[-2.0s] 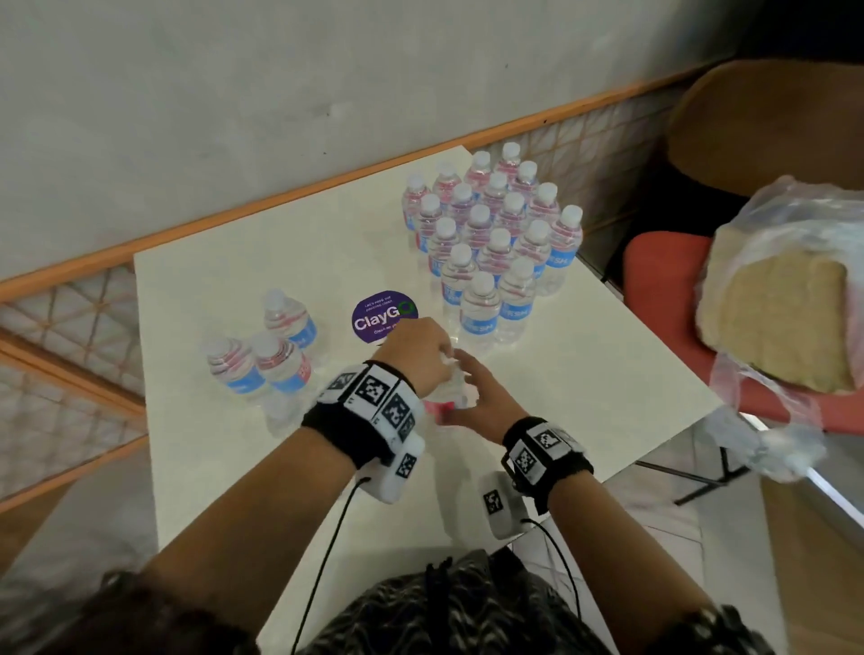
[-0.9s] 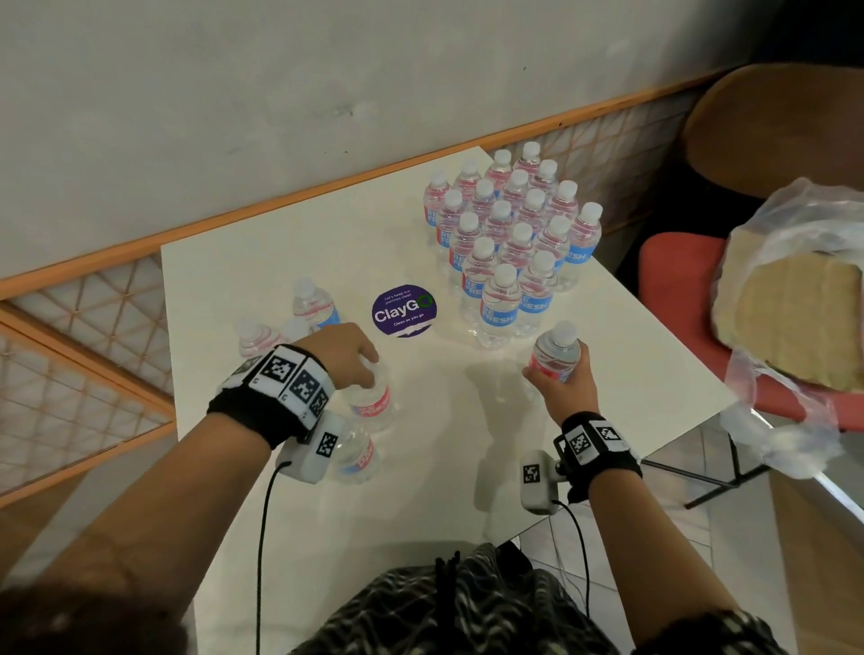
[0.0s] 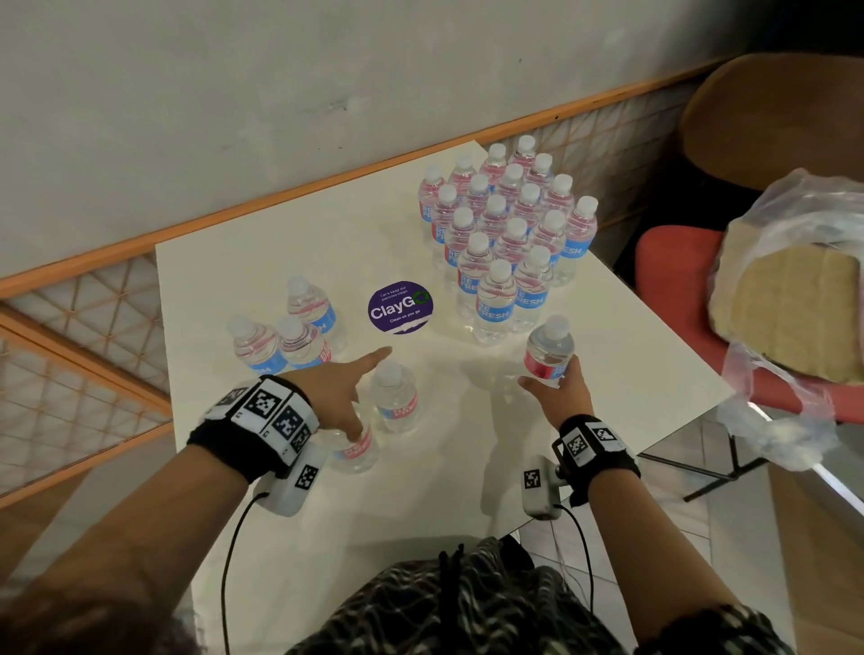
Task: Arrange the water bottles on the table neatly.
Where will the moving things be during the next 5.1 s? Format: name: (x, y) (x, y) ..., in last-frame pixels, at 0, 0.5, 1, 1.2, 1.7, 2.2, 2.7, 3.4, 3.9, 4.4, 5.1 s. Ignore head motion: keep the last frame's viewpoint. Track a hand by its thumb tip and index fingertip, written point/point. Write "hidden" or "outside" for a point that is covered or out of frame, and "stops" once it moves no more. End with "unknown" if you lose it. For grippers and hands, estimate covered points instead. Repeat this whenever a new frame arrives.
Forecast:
small water bottle: (548, 352) (548, 350) (572, 344) (595, 331) (589, 297) (578, 296) (572, 284) (569, 273) stops
small water bottle: (396, 396) (429, 376) (529, 347) (537, 336) (542, 331) (550, 329) (554, 327) (557, 324) (577, 323) (609, 295) (607, 278)
small water bottle: (354, 446) (400, 418) (489, 387) (498, 378) (512, 374) (517, 370) (519, 371) (518, 371) (547, 363) stops
left hand: (358, 435)/(389, 347) (441, 373)/(437, 345) (539, 350)/(538, 321) (547, 338)/(543, 307) (552, 331)/(544, 302) (556, 330)/(548, 303) (557, 331)/(550, 301) (558, 332)/(550, 304) (584, 337)/(578, 286) (573, 342)/(562, 307) (577, 342)/(554, 311)
right hand: (521, 378)/(548, 353) (521, 379)/(549, 353) (544, 375)/(569, 349) (562, 362)/(588, 341) (565, 332)/(584, 303) (557, 339)/(572, 308) (553, 325)/(572, 300) (554, 322)/(573, 294) (543, 357)/(553, 324) (591, 333)/(614, 304) (582, 315)/(608, 292)

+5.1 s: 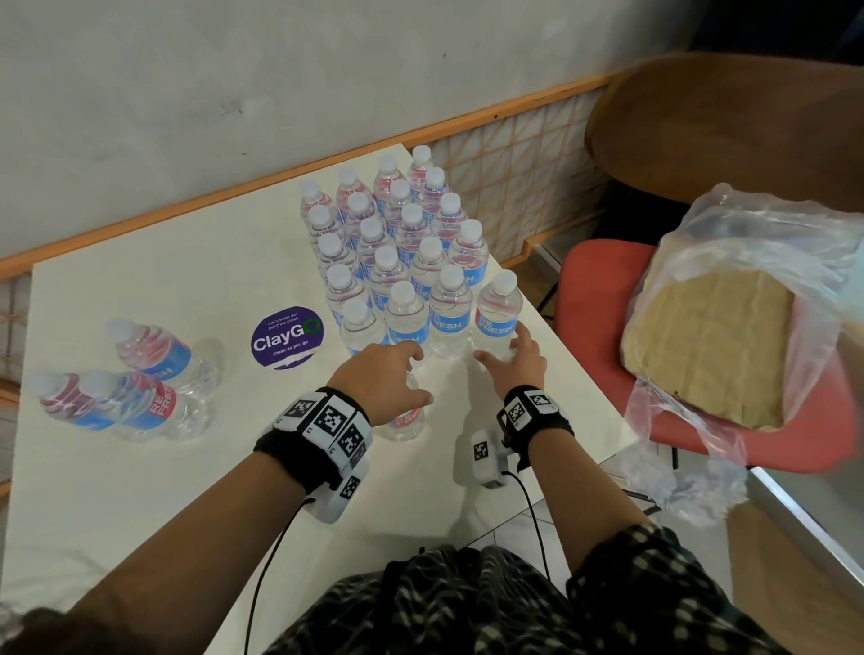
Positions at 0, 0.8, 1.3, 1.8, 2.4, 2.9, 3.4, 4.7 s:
small water bottle: (497, 312) (491, 296) stops
small water bottle: (402, 417) (403, 419) (404, 418) (460, 389) (485, 372) (502, 390) (487, 397) (450, 384)
small water bottle: (143, 402) (143, 402) (143, 402) (143, 402) (156, 406) (166, 409) (313, 412) (393, 396)
left hand: (435, 396)/(421, 356) (433, 395)/(421, 358) (434, 396)/(420, 359) (480, 382)/(460, 363) (149, 371)/(110, 337) (166, 392)/(144, 380) (323, 423)/(311, 380) (397, 437)/(388, 373)
right hand: (477, 349)/(511, 322) (483, 334)/(503, 311) (474, 335)/(497, 307) (443, 431)/(450, 387) (444, 403)/(474, 375) (460, 418)/(495, 396) (447, 439)/(478, 405) (431, 418)/(459, 382)

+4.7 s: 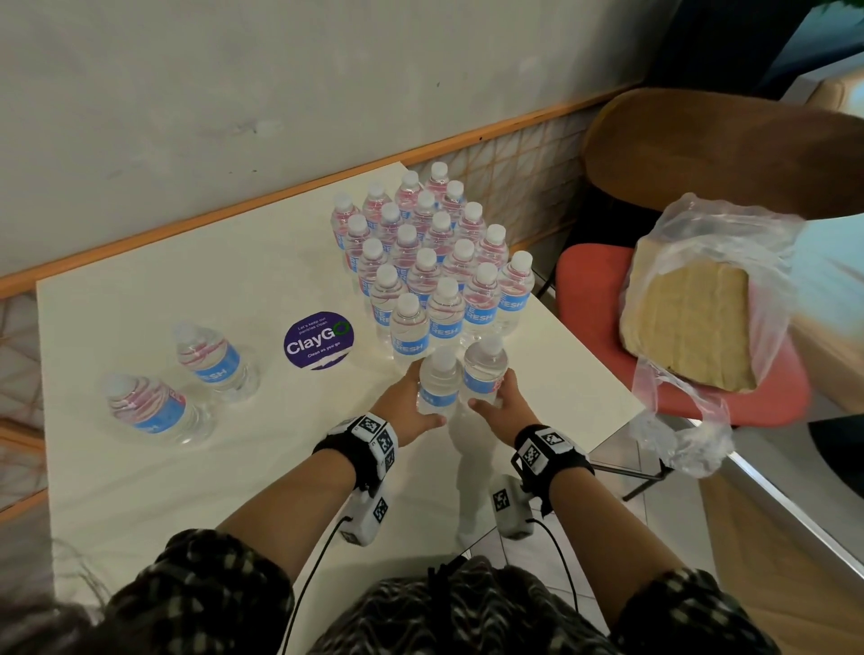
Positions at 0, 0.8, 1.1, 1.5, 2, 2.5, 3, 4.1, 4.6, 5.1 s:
small water bottle: (482, 371) (471, 354) (468, 353) (467, 351) (467, 348) stops
small water bottle: (437, 382) (429, 374) (422, 373) (425, 370) (428, 365) stops
small water bottle: (212, 359) (212, 359) (212, 359) (212, 359) (212, 359) (212, 359) (212, 359) (426, 427) (506, 400) (529, 377)
small water bottle: (151, 406) (151, 406) (151, 406) (151, 406) (151, 406) (151, 406) (151, 406) (151, 406) (151, 406) (248, 395)
left hand: (448, 417)/(431, 363) (443, 403)/(417, 377) (434, 404)/(407, 380) (432, 398)/(414, 379) (437, 395)/(417, 378) (440, 392)/(420, 375) (398, 383)/(398, 378) (438, 410)/(436, 398) (206, 335)/(169, 304) (269, 384)/(262, 372)
right hand: (470, 401)/(490, 368) (467, 383)/(480, 353) (461, 381)/(479, 353) (465, 379)/(478, 350) (460, 376)/(479, 348) (463, 372)/(480, 345) (475, 385)/(495, 357) (419, 468)/(428, 422) (476, 426)/(501, 408) (499, 399)/(525, 382)

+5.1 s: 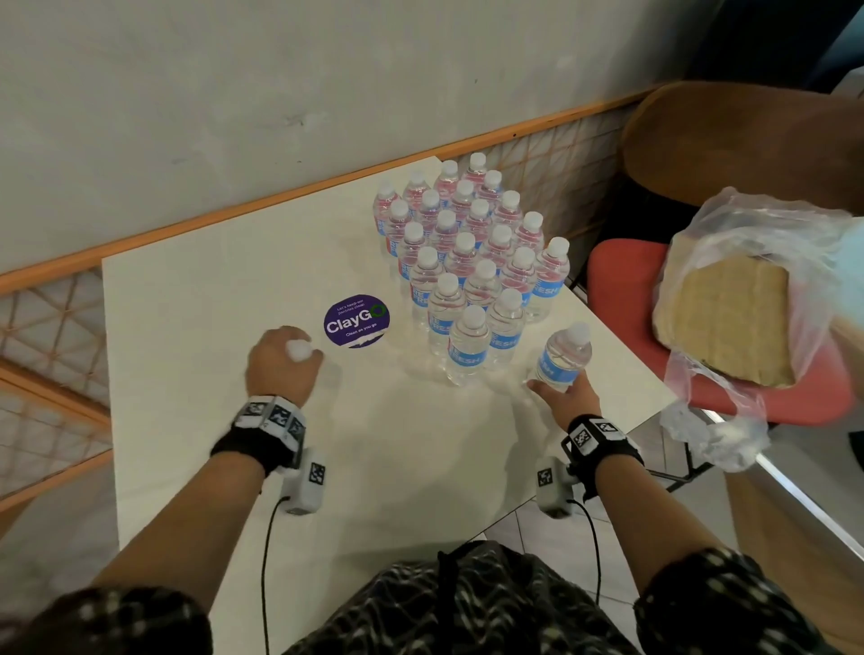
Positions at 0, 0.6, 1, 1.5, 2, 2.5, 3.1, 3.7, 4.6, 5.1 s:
small water bottle: (563, 358) (575, 328) (569, 324) (555, 320) (545, 312) stops
small water bottle: (297, 362) (431, 379) (431, 372) (421, 377) (414, 379) (480, 398) (563, 361) (572, 317) (562, 309) (559, 310)
left hand: (316, 353)/(310, 342) (468, 346)/(446, 320) (471, 348)/(454, 324) (454, 357)/(438, 338) (450, 401)/(422, 373) (494, 425)/(486, 393) (563, 344)/(562, 334) (535, 317)/(547, 272) stops
right hand: (530, 382)/(556, 367) (541, 357)/(563, 337) (536, 354)/(554, 332) (532, 355)/(545, 326) (529, 347)/(536, 317) (545, 388)/(550, 371) (559, 389)/(567, 360) (550, 344)/(581, 319) (568, 339)/(575, 311) (558, 339)/(571, 313)

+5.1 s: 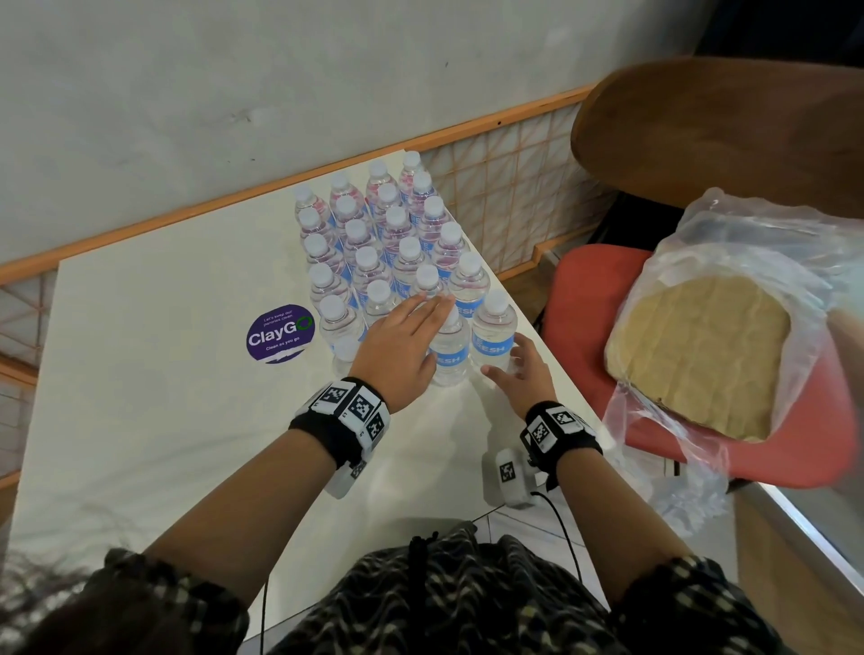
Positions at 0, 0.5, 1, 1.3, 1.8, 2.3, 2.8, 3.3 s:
left hand: (431, 355)/(445, 299) (448, 348)/(446, 296) (443, 335)/(442, 290) (425, 347)/(422, 289) (402, 355)/(374, 290) (402, 347)/(371, 284) (452, 316)/(461, 292) (453, 318)/(461, 292)
right hand: (482, 366)/(506, 335) (479, 363)/(499, 331) (478, 361)/(498, 329) (481, 367)/(500, 333) (478, 368)/(501, 335) (487, 343)/(514, 300) (484, 320)/(481, 287) (483, 320)/(481, 287)

